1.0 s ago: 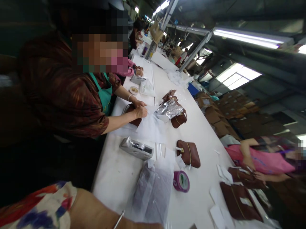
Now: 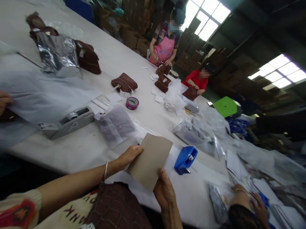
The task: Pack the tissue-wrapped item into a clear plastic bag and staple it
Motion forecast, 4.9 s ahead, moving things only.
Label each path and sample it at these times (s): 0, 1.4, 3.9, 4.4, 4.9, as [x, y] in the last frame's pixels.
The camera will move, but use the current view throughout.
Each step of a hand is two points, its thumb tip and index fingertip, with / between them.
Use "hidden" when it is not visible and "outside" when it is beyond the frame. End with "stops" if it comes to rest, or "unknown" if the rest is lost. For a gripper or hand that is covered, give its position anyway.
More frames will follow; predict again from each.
cardboard sheet, brown and white: [150, 161] [155, 156] hidden hidden hidden
tissue-wrapped handbag: [138, 137] [150, 159] hidden hidden hidden
left hand: [146, 147]/[146, 154] [138, 159]/[140, 159] unknown
right hand: [162, 169]/[158, 164] [145, 170]/[151, 157] unknown

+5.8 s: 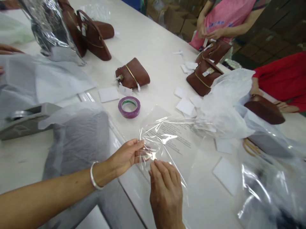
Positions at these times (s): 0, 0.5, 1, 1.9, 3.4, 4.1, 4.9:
clear plastic bag with printed text: [168, 145] [179, 153] [161, 170] [165, 165] [169, 157] [172, 157] [166, 150]
left hand: [146, 141]/[144, 146] [153, 188]/[155, 169] [134, 162]/[132, 162] [144, 154]/[142, 155] [132, 157]/[136, 147] [135, 149]/[132, 147] [129, 169]/[123, 176]
right hand: [154, 172]/[149, 164] [150, 166]/[156, 173] [164, 157]/[168, 162] [160, 176]/[160, 179] [185, 196]/[184, 188] [183, 193]/[186, 191] [167, 200]/[173, 203]

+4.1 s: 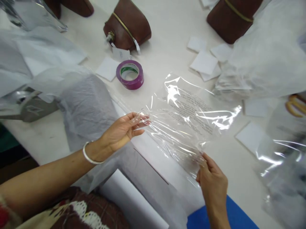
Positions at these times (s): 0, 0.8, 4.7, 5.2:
cardboard sheet, brown and white: [130, 203] [130, 203] [133, 190] [132, 198]
tissue-wrapped handbag: [152, 190] [152, 190] [157, 179] [141, 200]
clear plastic bag with printed text: [186, 124] [179, 119] [165, 170] [148, 189]
left hand: [143, 119]/[140, 117] [141, 138]/[136, 144] [114, 164]/[119, 163] unknown
right hand: [199, 156]/[201, 154] [182, 162]/[187, 163] unknown

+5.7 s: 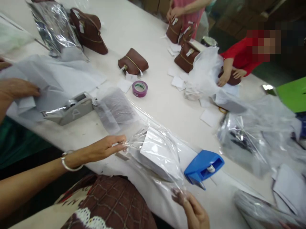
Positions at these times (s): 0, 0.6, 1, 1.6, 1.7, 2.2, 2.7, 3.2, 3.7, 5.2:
cardboard sheet, brown and white: [158, 155] [160, 172] [147, 158] hidden hidden hidden hidden hidden hidden hidden
tissue-wrapped handbag: [155, 159] [155, 178] [145, 170] [146, 177] [148, 175] [143, 172] [140, 173] [139, 178] [142, 175] [150, 169]
clear plastic bag with printed text: [155, 158] [157, 175] [146, 167] [147, 175] [149, 173] [144, 170] [141, 173] [140, 176] [142, 173] [151, 167]
right hand: [180, 193]/[175, 191] [198, 195]/[204, 185] [153, 154]/[150, 151] [156, 147]/[157, 146] [154, 155]/[155, 147] [145, 162]/[148, 159] [144, 156]/[150, 148] [141, 163]/[144, 146] [146, 146]/[147, 143] [148, 146]/[143, 149]

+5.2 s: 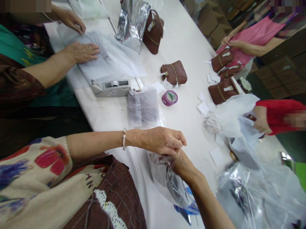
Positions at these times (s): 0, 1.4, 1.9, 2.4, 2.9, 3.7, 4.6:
cardboard sheet, brown and white: hidden [185, 169] [188, 177] [196, 181] [202, 184] [180, 167] [181, 174]
tissue-wrapped handbag: [168, 179] [170, 164] [169, 164] [171, 165] [175, 168] [166, 162] [172, 162]
clear plastic bag with printed text: [169, 178] [171, 163] [171, 163] [173, 164] [176, 167] [166, 162] [173, 162]
right hand: [166, 155]/[160, 155] outside/[195, 220] outside outside outside [180, 189]/[188, 186] outside/[219, 216]

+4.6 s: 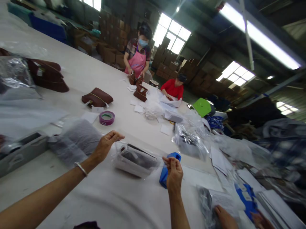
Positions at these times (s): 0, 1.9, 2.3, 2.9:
tissue-wrapped handbag: [136, 161] hidden hidden [170, 144]
clear plastic bag with printed text: [137, 160] hidden hidden [170, 144]
tissue-wrapped handbag: [79, 142] [79, 142] [97, 151] [127, 164]
left hand: [121, 133]/[121, 137] [52, 154]/[55, 156] [85, 159]/[85, 159] [125, 184]/[128, 182]
right hand: [175, 158]/[171, 159] [116, 137]/[116, 134] [114, 145]/[116, 141] [139, 165]/[141, 156]

